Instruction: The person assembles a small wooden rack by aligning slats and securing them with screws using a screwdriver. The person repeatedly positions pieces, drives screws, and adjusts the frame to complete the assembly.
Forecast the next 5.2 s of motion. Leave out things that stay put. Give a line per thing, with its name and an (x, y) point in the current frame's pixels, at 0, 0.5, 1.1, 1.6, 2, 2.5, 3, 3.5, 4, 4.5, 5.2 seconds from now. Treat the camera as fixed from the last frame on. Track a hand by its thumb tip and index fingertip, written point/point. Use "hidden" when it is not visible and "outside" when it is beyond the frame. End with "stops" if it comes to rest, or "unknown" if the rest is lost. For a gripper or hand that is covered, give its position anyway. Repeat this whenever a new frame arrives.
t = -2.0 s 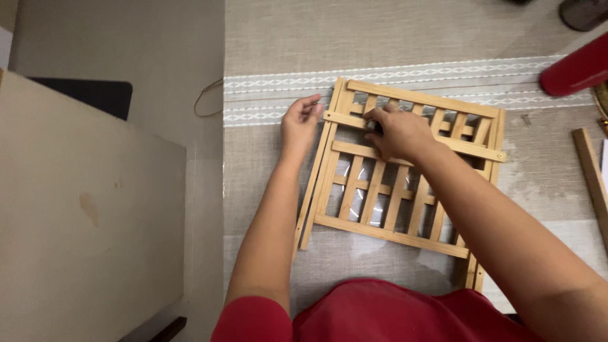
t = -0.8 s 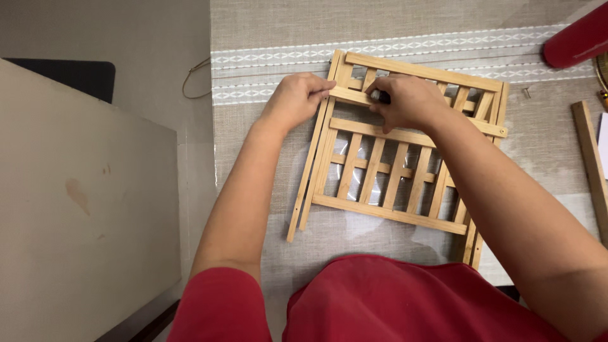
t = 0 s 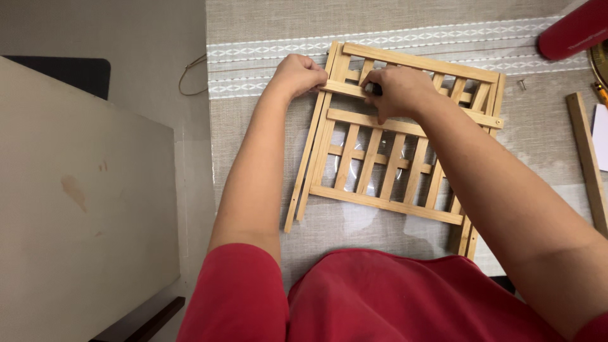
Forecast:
wooden slat with end holes: (410, 103) (418, 116) (420, 115) stops
black-handled screwdriver: (373, 88) (353, 63) (344, 80) (331, 78) (346, 72) (346, 73) (349, 72) (348, 73) (346, 66) (348, 70) (342, 69)
left hand: (323, 80)/(321, 80) (331, 104)/(329, 92) (336, 100)/(333, 90) (349, 84)/(336, 66) (346, 87)/(342, 61) (340, 80)/(345, 59) (349, 82)/(348, 63) (350, 86)/(349, 62) (342, 84)/(344, 63) (346, 84)/(346, 62) (335, 90)/(336, 85)
right hand: (374, 119)/(370, 90) (354, 58)/(354, 34) (340, 81)/(342, 58) (313, 57)/(349, 51) (337, 66)/(362, 52) (336, 65)/(357, 51) (343, 66)/(358, 51) (340, 69)/(356, 53) (333, 65)/(357, 54) (344, 73)/(354, 58) (337, 83)/(352, 61)

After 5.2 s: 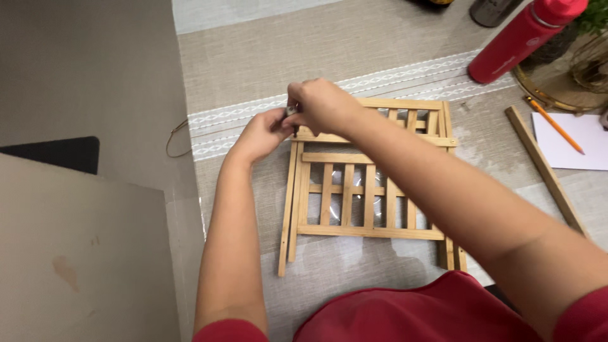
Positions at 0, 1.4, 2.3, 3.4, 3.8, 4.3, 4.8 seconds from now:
wooden slatted rack: (372, 171) (377, 165) (354, 167) (353, 142) stops
wooden slat with end holes: (372, 140) (407, 128) (360, 120) stops
wooden slat with end holes: (549, 176) (549, 176) (366, 214) (350, 216) (347, 209) (358, 210) (364, 202)
black-handled screwdriver: (291, 114) (499, 150) (488, 158) stops
small metal screw: (465, 106) (465, 106) hidden hidden hidden hidden (456, 218)
left hand: (291, 132)/(291, 128) (411, 149)/(415, 132) (257, 214)/(254, 195) (276, 225)/(258, 203) (277, 224)/(247, 204) (287, 236)/(270, 206) (320, 210)/(284, 176)
right hand: (287, 126)/(297, 107) (502, 164)/(508, 159) (363, 223)/(353, 201) (452, 120)/(455, 99) (452, 124)/(454, 114) (446, 193)/(444, 185) (456, 222)/(457, 216)

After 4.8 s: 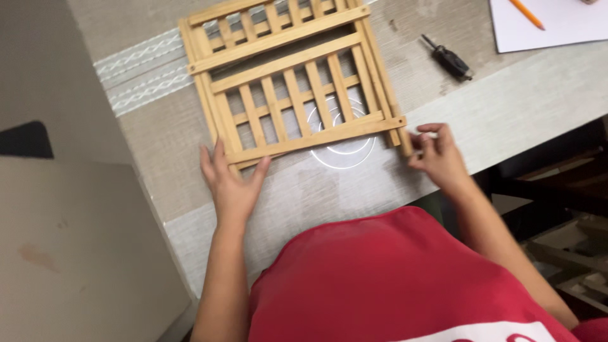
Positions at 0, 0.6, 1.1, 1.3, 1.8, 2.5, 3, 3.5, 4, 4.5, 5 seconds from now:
wooden slat with end holes: (315, 142) (316, 139) (312, 147) (311, 147) (311, 146) (306, 129) (304, 134) (316, 139) (318, 138) (315, 138) (313, 141)
black-handled screwdriver: (449, 60) (449, 60) (449, 60) (449, 60) (449, 60) (449, 60) (449, 60) (449, 60) (448, 43) (470, 65) (440, 109)
small metal screw: (418, 134) (418, 134) (408, 118) (402, 114) (403, 114) (394, 100) (396, 105) (409, 110) (412, 111) (410, 112) (405, 115)
left hand: (272, 161)/(223, 135) (315, 155)/(319, 136) (310, 154)/(319, 140) (310, 153)/(318, 139) (309, 152)/(318, 138) (310, 127)/(317, 120) (309, 136)/(313, 126) (404, 120)/(407, 91) (405, 122)/(409, 102) (406, 120)/(406, 115) (406, 125)/(405, 119)
right hand: (419, 138)/(419, 132) (409, 138)/(406, 136) (410, 126)/(409, 119) (406, 124)/(404, 114) (408, 124)/(405, 115) (400, 115)/(390, 101) (405, 123)/(390, 104) (419, 133)/(399, 114) (442, 74)/(445, 66) (471, 86)/(463, 63) (451, 123)/(438, 104)

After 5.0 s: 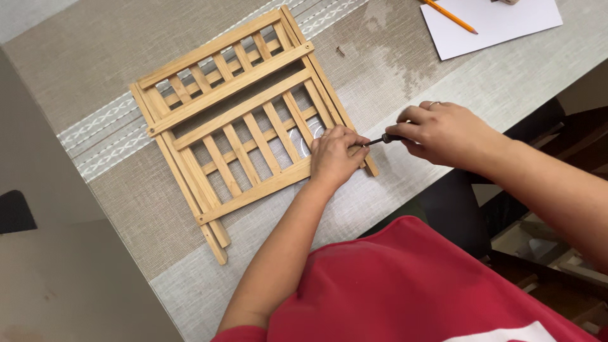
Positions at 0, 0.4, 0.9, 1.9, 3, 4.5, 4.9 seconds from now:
black-handled screwdriver: (391, 138) (369, 144) (376, 143) (371, 135) (371, 131) (372, 137) (385, 133)
left hand: (368, 151)/(367, 145) (367, 152)/(364, 145) (367, 154)/(365, 144) (375, 141)/(381, 121) (376, 141)/(381, 126) (370, 149)/(385, 131) (343, 57)/(346, 55)
right hand: (407, 147)/(391, 131) (395, 145)/(388, 140) (386, 156)/(384, 128) (370, 134)/(387, 118) (382, 144)/(376, 121) (381, 147)/(367, 131) (372, 148)/(392, 137)

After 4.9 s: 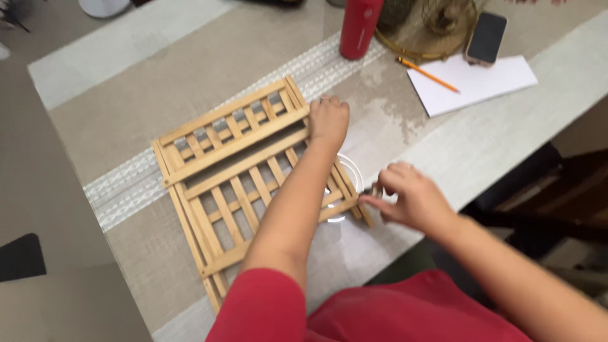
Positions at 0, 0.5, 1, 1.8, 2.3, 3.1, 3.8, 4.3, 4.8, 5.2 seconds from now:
wooden slatted rack: (255, 179) (255, 179) (255, 179) (230, 190) (212, 200) (212, 200) (216, 212) (201, 220) (202, 216) (213, 210)
wooden slat with end holes: (280, 237) (280, 237) (280, 237) (268, 237) (260, 245) (256, 247) (256, 249) (244, 255) (244, 252) (259, 251)
black-handled screwdriver: (373, 191) (372, 202) (373, 187) (236, 245) (237, 256) (231, 261) (211, 274) (197, 275) (206, 271) (221, 271)
small metal screw: (331, 121) (336, 122) (272, 195) (162, 319) (165, 310) (160, 311) (143, 327) outside outside (157, 325)
left hand: (338, 115)/(341, 113) (334, 128)/(332, 124) (175, 280)/(174, 272) (198, 285)/(191, 281) (207, 278)/(197, 277) (200, 276)/(190, 276) (220, 282)/(196, 276) (199, 281)/(188, 271) (199, 284)/(193, 269) (215, 276)/(200, 269)
right hand: (364, 201)/(382, 191) (373, 207)/(360, 193) (368, 190)/(384, 182) (238, 256)/(231, 238) (241, 264)/(223, 257) (231, 270)/(221, 258) (220, 281)/(187, 279) (205, 285)/(172, 287) (213, 278)/(183, 280) (235, 280)/(197, 277)

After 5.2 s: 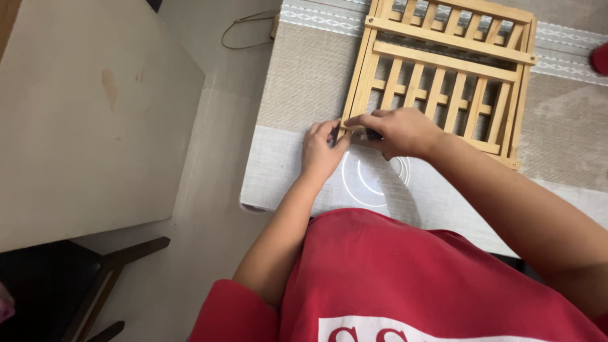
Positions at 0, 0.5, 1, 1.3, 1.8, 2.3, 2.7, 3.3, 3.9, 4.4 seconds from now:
black-handled screwdriver: (371, 134) (368, 133) (390, 90) (381, 92) (363, 108) (363, 111) (362, 112) (357, 101) (348, 110) (342, 114)
left hand: (350, 135)/(340, 119) (347, 132)/(345, 123) (345, 130)/(343, 125) (343, 133)/(343, 122) (343, 133)/(344, 124) (344, 132)/(344, 123) (342, 132)/(343, 121) (353, 113)/(359, 93) (353, 121)/(344, 111) (345, 134)/(337, 118)
right hand: (373, 151)/(349, 122) (372, 158)/(355, 127) (387, 97)/(385, 69) (384, 96)/(391, 66) (364, 115)/(371, 92) (363, 121)/(367, 100) (359, 120)/(368, 97) (366, 110)/(352, 94) (355, 114)/(362, 89) (343, 105)/(363, 107)

